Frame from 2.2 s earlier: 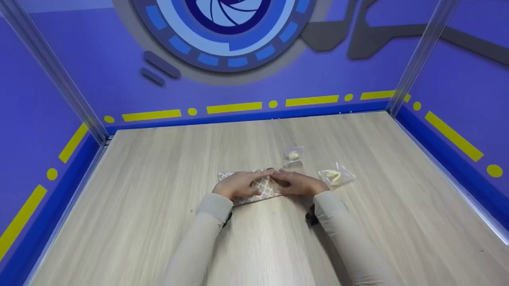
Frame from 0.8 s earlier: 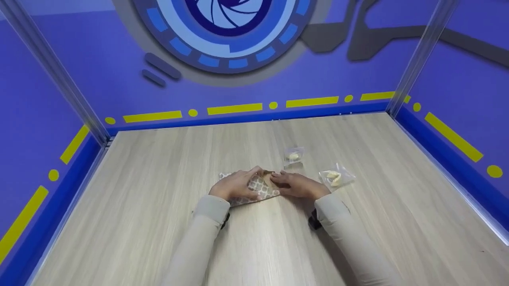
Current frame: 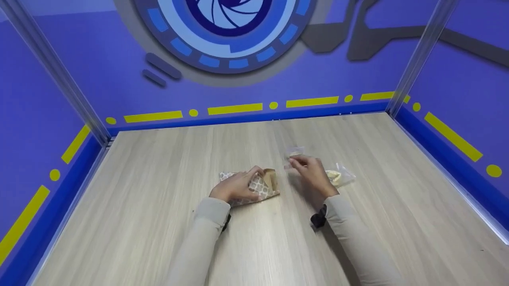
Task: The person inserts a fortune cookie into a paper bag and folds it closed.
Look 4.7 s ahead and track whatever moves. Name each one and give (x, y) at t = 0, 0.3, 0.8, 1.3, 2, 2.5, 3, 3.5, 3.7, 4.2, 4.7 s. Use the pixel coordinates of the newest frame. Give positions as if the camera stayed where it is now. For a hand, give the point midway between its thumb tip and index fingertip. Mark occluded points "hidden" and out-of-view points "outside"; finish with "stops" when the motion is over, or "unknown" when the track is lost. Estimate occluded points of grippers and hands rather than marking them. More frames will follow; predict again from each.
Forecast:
fortune cookie in clear wrapper: (294, 156) (294, 156) (294, 157) (293, 156) (292, 157) (292, 162) stops
right hand: (293, 163) (305, 153) (308, 158) (302, 162) (305, 164) stops

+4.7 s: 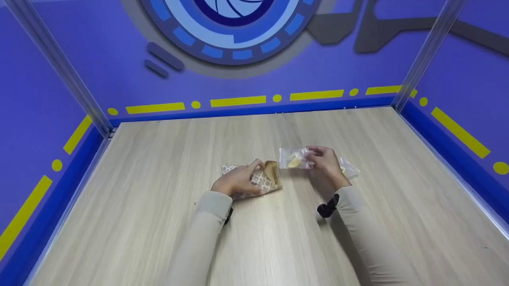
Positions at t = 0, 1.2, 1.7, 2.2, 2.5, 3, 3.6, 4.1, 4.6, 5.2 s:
fortune cookie in clear wrapper: (294, 160) (283, 171) (279, 173) (274, 174) (273, 174) (271, 173) (271, 173) hidden hidden hidden
right hand: (309, 155) (294, 164) (288, 166) (284, 170) (284, 172) (282, 173) (279, 174) (275, 175) (270, 177) (278, 160)

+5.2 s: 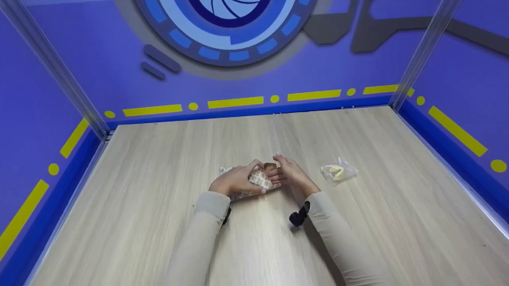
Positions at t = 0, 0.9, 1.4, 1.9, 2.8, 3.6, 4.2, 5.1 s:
right hand: (277, 161) (270, 157) (270, 166) (273, 166) (304, 156) (328, 152) (341, 154) (345, 164)

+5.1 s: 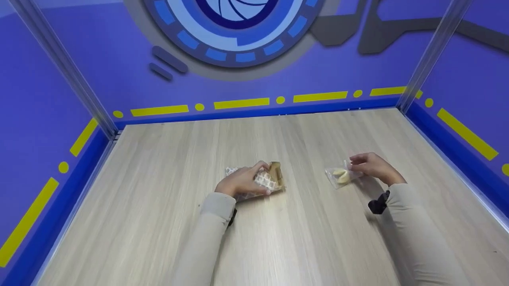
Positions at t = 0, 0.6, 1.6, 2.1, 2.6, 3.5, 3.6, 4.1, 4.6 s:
fortune cookie in clear wrapper: (342, 175) (340, 173) (330, 167) (320, 166) (310, 165) (289, 168) (288, 169) (284, 172) (280, 173)
right hand: (351, 166) (351, 169) (344, 166) (334, 162) (324, 161) (302, 163) (300, 164) (295, 167) (292, 169)

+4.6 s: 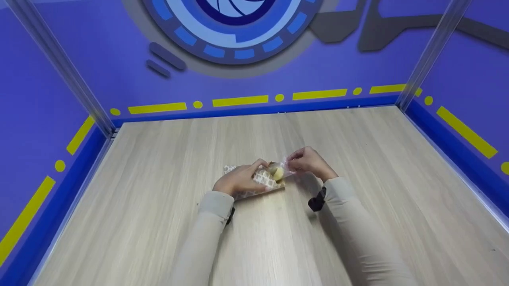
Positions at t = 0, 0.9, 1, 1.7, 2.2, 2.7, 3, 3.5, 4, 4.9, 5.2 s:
left hand: (270, 181) (271, 181) (271, 180) (270, 179) (271, 179) (272, 179) (272, 178) (272, 177) (272, 178) (265, 169) (262, 169)
right hand: (291, 167) (282, 170) (281, 170) (280, 172) (277, 173) (270, 173) (275, 167) (280, 154) (275, 155) (285, 161) (290, 162)

